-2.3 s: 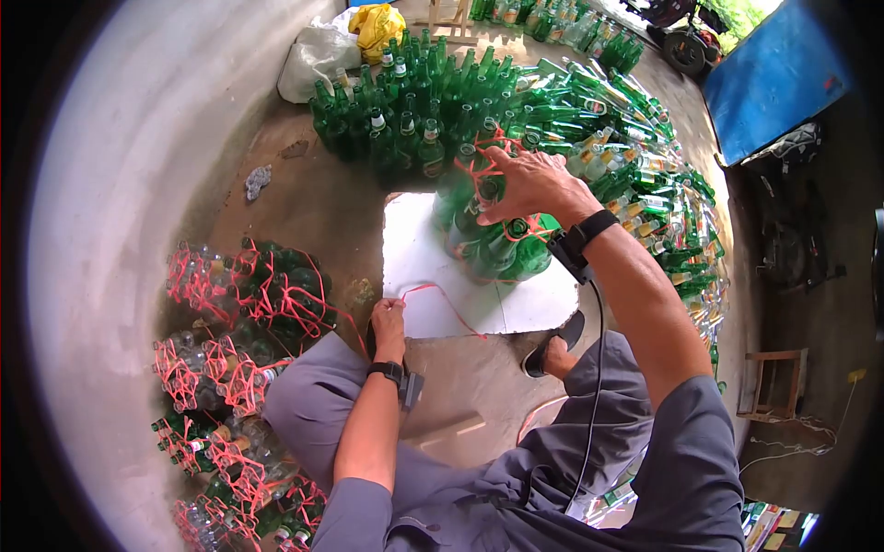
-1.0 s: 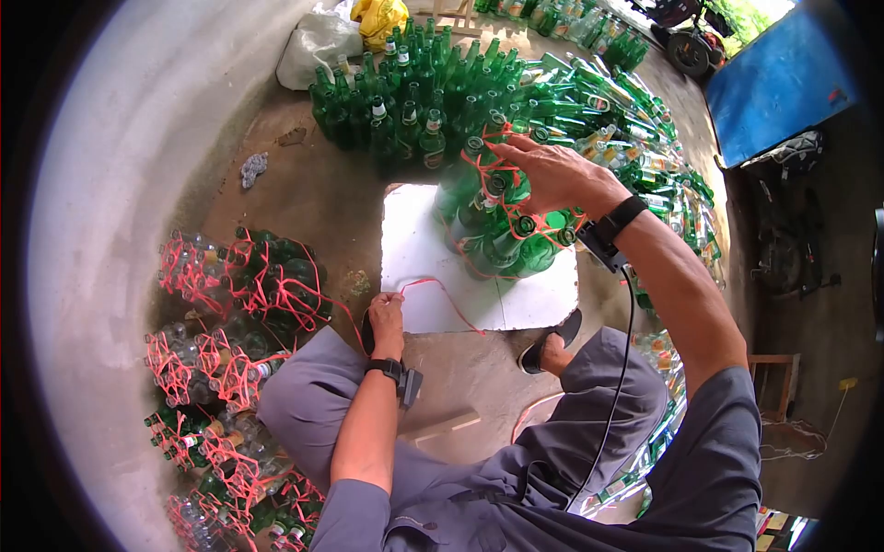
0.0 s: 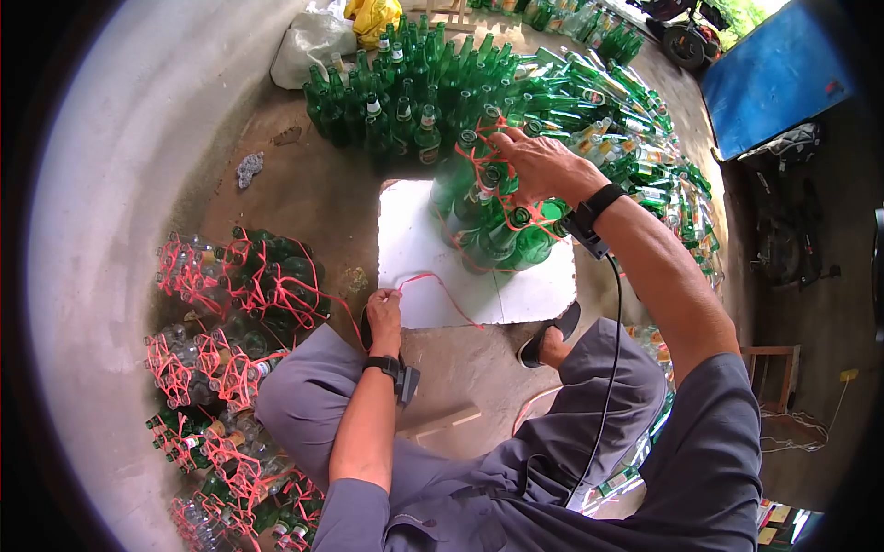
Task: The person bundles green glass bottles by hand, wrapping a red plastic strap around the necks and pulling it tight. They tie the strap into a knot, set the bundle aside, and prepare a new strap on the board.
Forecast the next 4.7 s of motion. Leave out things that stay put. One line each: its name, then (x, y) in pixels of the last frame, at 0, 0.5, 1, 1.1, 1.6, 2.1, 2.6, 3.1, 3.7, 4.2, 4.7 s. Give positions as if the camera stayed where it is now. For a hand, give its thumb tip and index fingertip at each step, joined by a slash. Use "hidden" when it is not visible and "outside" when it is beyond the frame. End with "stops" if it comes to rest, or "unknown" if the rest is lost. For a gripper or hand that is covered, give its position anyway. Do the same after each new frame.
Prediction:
bundle of green glass bottles tied with red strap: (495, 203) (495, 203) (495, 205) (494, 205) (487, 212) (480, 211) (492, 208) (502, 210) (537, 239) (592, 267) (639, 319)
red plastic strap: (403, 283) (401, 285) (410, 272) (402, 266) (326, 244) (335, 235) (412, 229) (471, 249) (503, 278) (529, 303) (525, 307)
left hand: (396, 293)/(396, 297) (394, 296)/(396, 300) (403, 277)/(409, 280) (396, 272)/(403, 273) (312, 258)/(325, 260) (327, 254)/(335, 255) (405, 246)/(411, 250) (497, 266)/(489, 258) (534, 293)/(525, 281) (535, 312)/(532, 314) (525, 318)/(525, 323)
right hand: (520, 198)/(496, 138) (521, 191)/(499, 146) (509, 195)/(498, 147) (510, 194)/(499, 147) (516, 190)/(497, 150) (516, 198)/(497, 149) (506, 195)/(498, 150) (528, 200)/(514, 157) (561, 236)/(551, 191) (614, 272)/(608, 226) (660, 325)/(668, 293)

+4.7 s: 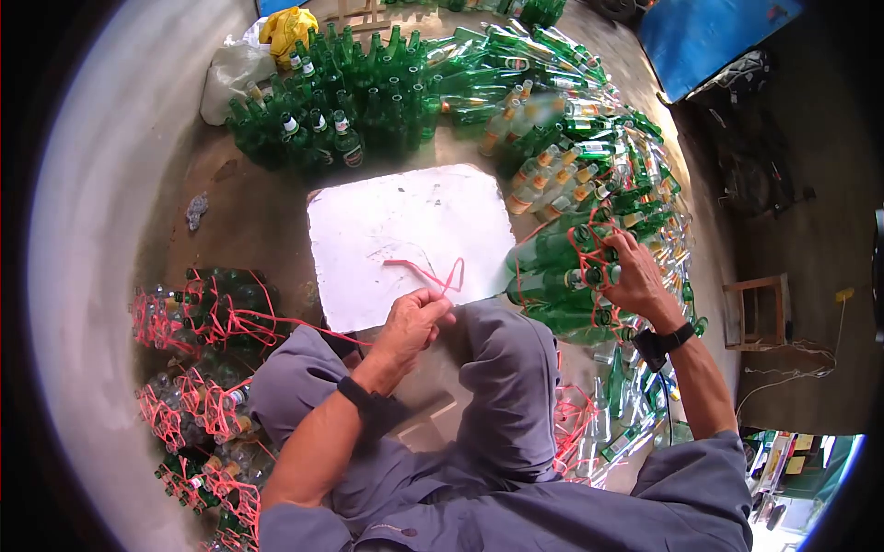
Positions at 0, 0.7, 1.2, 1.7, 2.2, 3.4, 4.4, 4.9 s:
bundle of green glass bottles tied with red strap: (569, 279) (568, 306) (563, 309) (563, 290) stops
red plastic strap: (445, 288) (436, 286) (452, 289) (457, 293) (446, 301) (377, 331) (348, 310) (347, 286)
white rectangular board: (410, 246) (410, 246) (410, 246) (410, 246) (410, 246) (410, 246) (411, 242) (411, 221)
left hand: (446, 301)/(449, 305) (435, 300)/(441, 308) (448, 306)/(454, 312) (453, 309)/(458, 315) (438, 313)/(442, 318) (343, 337)/(343, 333) (335, 325)/(338, 326) (332, 302)/(339, 305)
right hand: (607, 280)/(606, 244) (593, 318)/(599, 289) (584, 321)/(589, 298) (579, 328)/(588, 291) (582, 285)/(588, 267) (444, 310)/(452, 309) (445, 289)/(439, 298) (452, 247)/(448, 259)

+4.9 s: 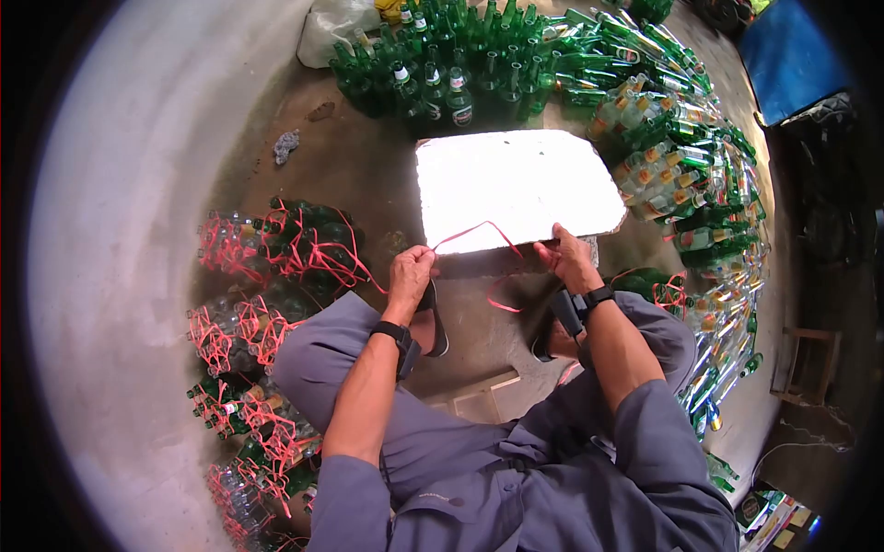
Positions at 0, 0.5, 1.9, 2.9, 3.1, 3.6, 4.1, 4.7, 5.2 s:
red plastic strap: (447, 240) (461, 284) (446, 277) (434, 273) (429, 258) (433, 243) (443, 245) (433, 246) (427, 241)
left hand: (429, 253)/(434, 257) (447, 291)/(446, 291) (438, 281)/(442, 280) (425, 276)/(427, 280) (421, 262)/(424, 268) (422, 245)/(424, 253) (428, 249)/(429, 256) (428, 245)/(429, 252) (422, 244)/(424, 246)
right hand: (557, 222)/(550, 233) (544, 193)/(543, 200) (456, 281)/(457, 280) (437, 267)/(448, 271) (437, 252)/(443, 255) (442, 236)/(448, 238) (460, 239)/(469, 242) (437, 245)/(441, 253) (433, 236)/(443, 240)

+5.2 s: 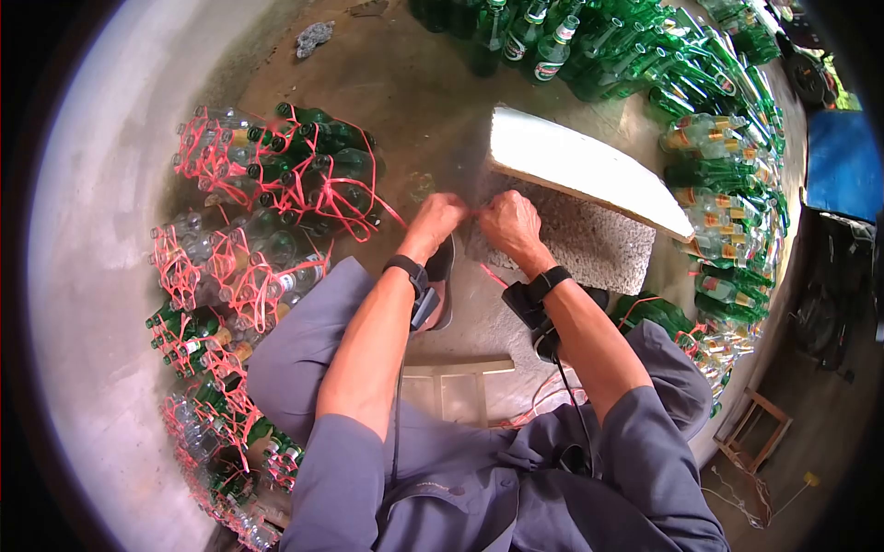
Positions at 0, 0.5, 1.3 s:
red plastic strap: (474, 211) (475, 217) (469, 251)
left hand: (467, 213)/(467, 214) (467, 215)/(467, 216) (456, 252)/(458, 251)
right hand: (485, 210)/(494, 216) (491, 215)/(497, 219) (483, 251)/(488, 253)

